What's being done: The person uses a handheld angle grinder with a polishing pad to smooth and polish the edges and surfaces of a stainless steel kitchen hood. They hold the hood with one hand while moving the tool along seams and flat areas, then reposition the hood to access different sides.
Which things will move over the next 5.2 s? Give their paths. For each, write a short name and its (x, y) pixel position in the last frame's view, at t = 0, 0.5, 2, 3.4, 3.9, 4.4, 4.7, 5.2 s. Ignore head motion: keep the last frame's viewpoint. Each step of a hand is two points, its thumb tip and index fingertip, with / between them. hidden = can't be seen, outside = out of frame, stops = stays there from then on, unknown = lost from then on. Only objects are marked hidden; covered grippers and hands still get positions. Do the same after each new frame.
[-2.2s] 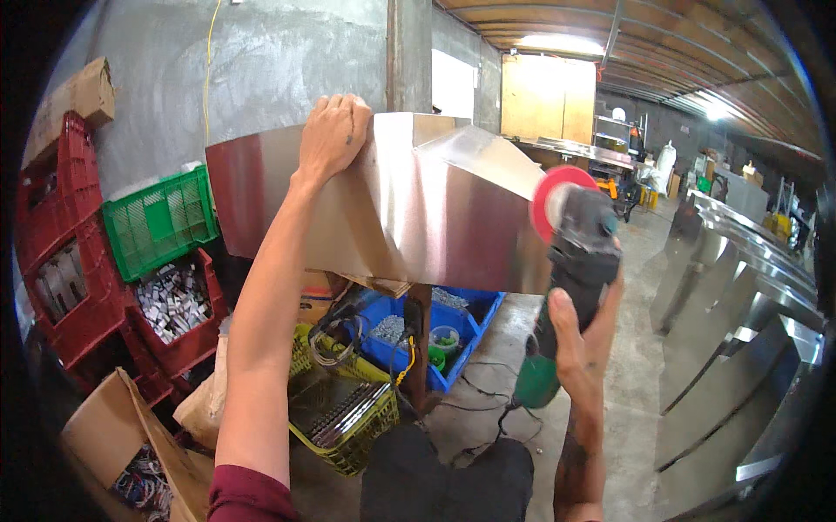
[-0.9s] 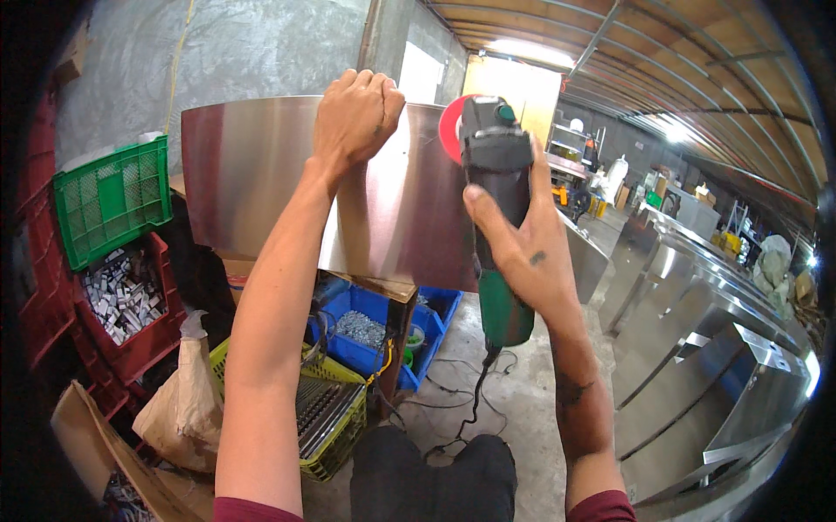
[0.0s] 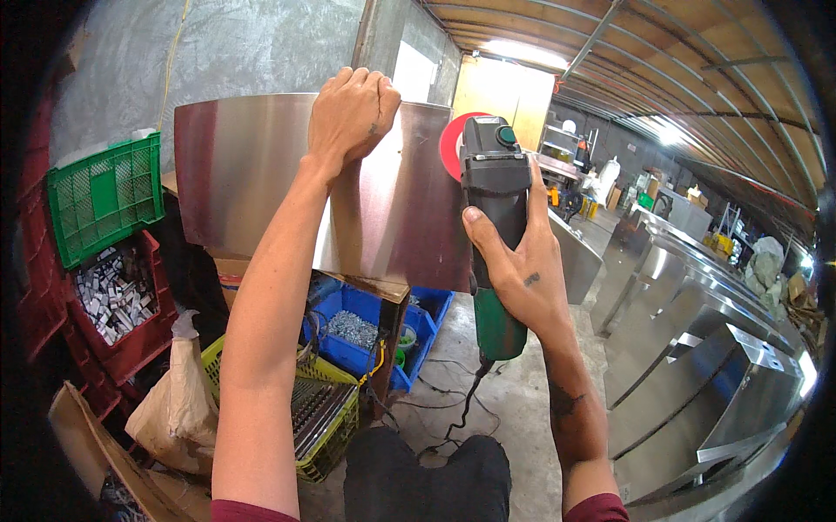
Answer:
green and black angle grinder with red pad: (495, 228) (509, 182) (493, 237) (485, 234) (518, 155) (615, 194) (653, 133) (715, 83)
stainless steel kitchen hood with white label: (379, 196) (378, 198) (375, 198) (377, 198) (387, 196) (446, 176) (505, 81) (530, 14)
left hand: (386, 83)/(376, 96) (388, 85)/(375, 99) (385, 86)/(373, 100) (385, 87)/(373, 99) (393, 84)/(378, 99) (437, 76)/(413, 85) (453, 34)/(435, 42) outside
right hand: (474, 214)/(532, 162) (484, 160)/(548, 116) (469, 233)/(537, 170) (461, 237)/(528, 172) (495, 135)/(566, 97) (620, 168)/(635, 160) (666, 115)/(648, 129) (718, 75)/(706, 90)

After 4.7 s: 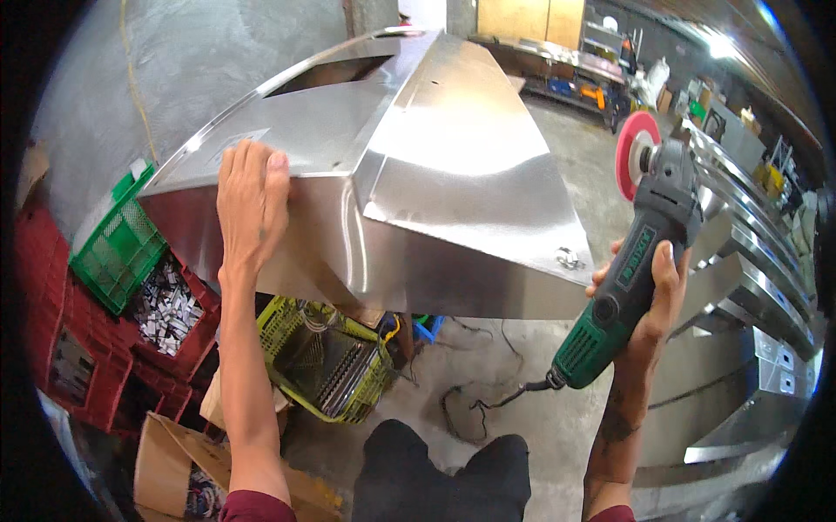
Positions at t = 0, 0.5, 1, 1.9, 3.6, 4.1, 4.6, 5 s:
green and black angle grinder with red pad: (636, 261) (807, 154) (709, 140) (652, 134) (646, 141) (639, 132) (652, 130) (645, 135)
stainless steel kitchen hood with white label: (385, 163) outside (401, 62) (398, 136) (397, 141) (395, 135) stops
left hand: (272, 155)/(267, 164) outside (223, 35)/(222, 40) (220, 60)/(210, 71) stops

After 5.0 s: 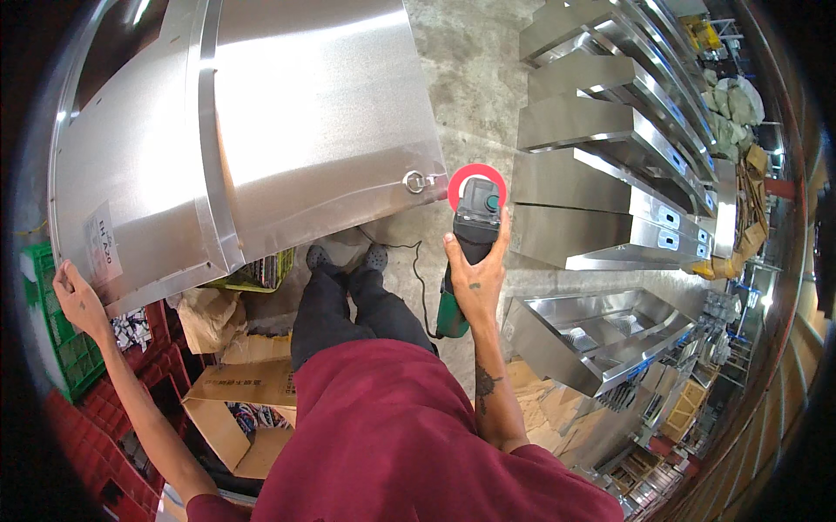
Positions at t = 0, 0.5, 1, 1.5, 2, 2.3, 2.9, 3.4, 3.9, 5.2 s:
green and black angle grinder with red pad: (473, 245) (454, 254) (456, 256) (457, 252) (450, 252) (454, 253) (448, 259) (452, 254) (453, 254) (451, 265)
right hand: (449, 237)/(507, 210) (433, 252)/(490, 215) (431, 254)/(490, 217) (431, 250)/(492, 220) (423, 253)/(486, 223) (425, 254)/(488, 224) (424, 260)/(487, 224) (426, 250)/(489, 221) (424, 253)/(486, 223) (428, 262)/(485, 216)

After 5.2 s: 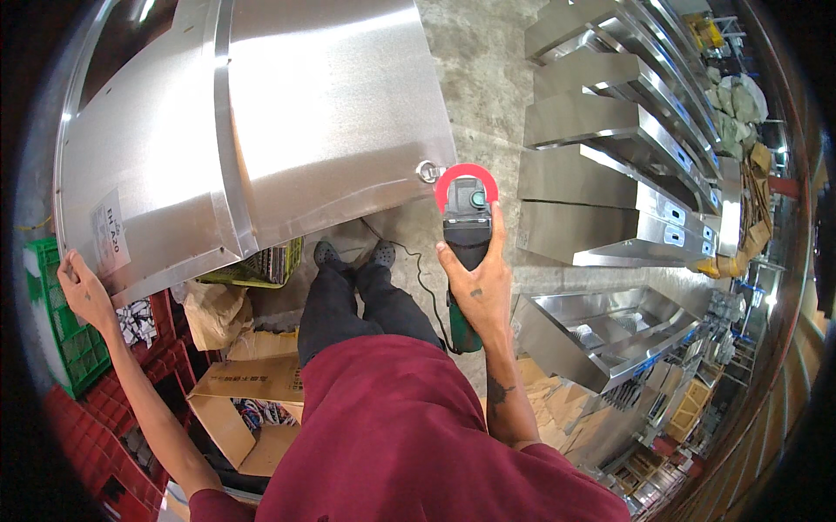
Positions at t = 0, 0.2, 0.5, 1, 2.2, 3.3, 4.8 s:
green and black angle grinder with red pad: (468, 251) (472, 252) (464, 252) (462, 257) (479, 252) (448, 250) (450, 251)
right hand: (445, 247)/(502, 203) (445, 247)/(504, 204) (441, 247)/(499, 203) (440, 252)/(497, 206) (452, 254)/(511, 210) (423, 258)/(481, 210) (423, 254)/(484, 212)

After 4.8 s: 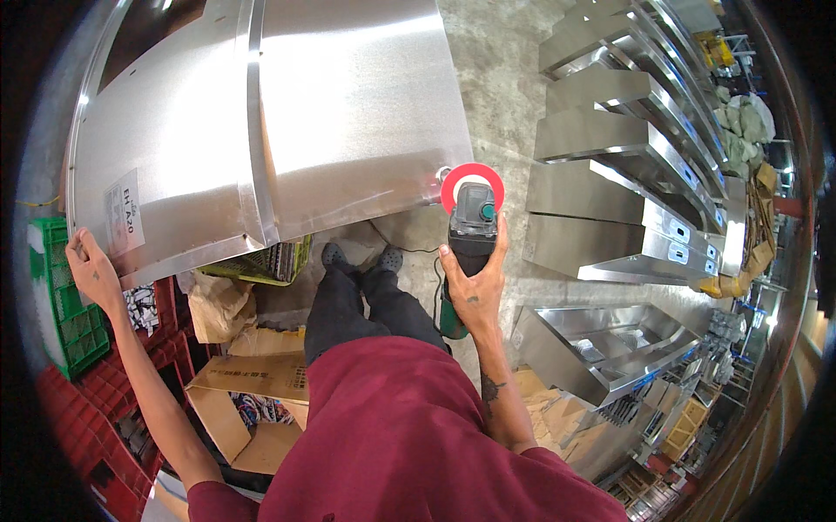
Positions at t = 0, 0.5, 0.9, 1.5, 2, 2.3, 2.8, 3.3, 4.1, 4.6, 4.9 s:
green and black angle grinder with red pad: (470, 248) (468, 248) (443, 253) (442, 256) (419, 262) (434, 260) (432, 263) (408, 272) (349, 294) (328, 297) (324, 300)
stainless steel kitchen hood with white label: (266, 127) (268, 126) (265, 128) (267, 128) (263, 131) (264, 132) (267, 132) (259, 134) (225, 146) (214, 151) (212, 152)
right hand: (444, 250)/(503, 213) (441, 252)/(498, 213) (419, 261)/(477, 211) (416, 264)/(475, 214) (396, 270)/(455, 215) (405, 266)/(469, 214) (402, 270)/(467, 218) (377, 282)/(441, 226) (319, 299)/(391, 241) (300, 303)/(370, 247) (294, 307)/(361, 249)

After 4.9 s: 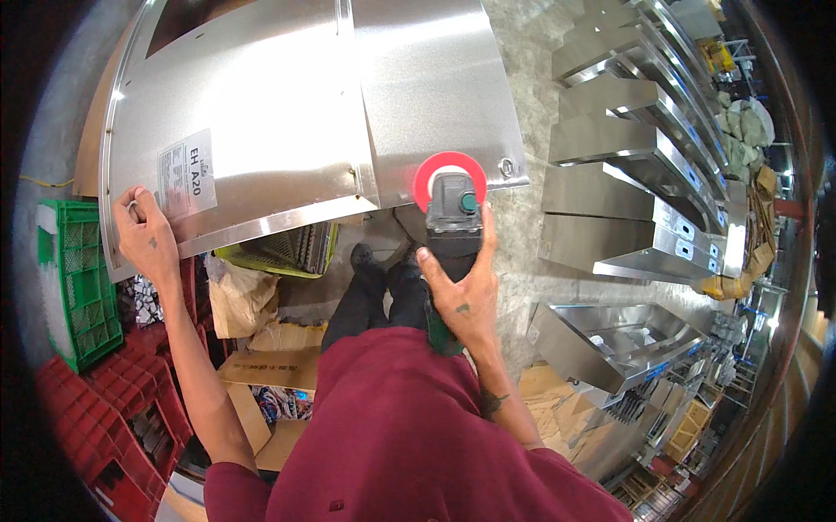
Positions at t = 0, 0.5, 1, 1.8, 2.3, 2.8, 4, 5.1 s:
green and black angle grinder with red pad: (453, 248) (427, 254) (425, 252) (435, 250) (477, 246) (547, 222) (644, 216) (669, 242)
stainless steel kitchen hood with white label: (315, 114) (316, 114) (319, 108) (321, 106) (318, 104) (326, 105) (327, 89) (327, 89)
left hand: (139, 188)/(137, 191) (143, 189)/(141, 191) (147, 181)/(143, 186) (150, 175)/(147, 178) (152, 182)/(147, 186) (171, 174)/(158, 178) (587, 229)/(587, 194) (523, 297)/(529, 257)
right hand: (424, 255)/(488, 204) (400, 267)/(467, 208) (397, 265)/(466, 206) (406, 258)/(475, 205) (453, 250)/(511, 209) (531, 222)/(568, 195) (637, 213)/(654, 199) (663, 243)/(685, 209)

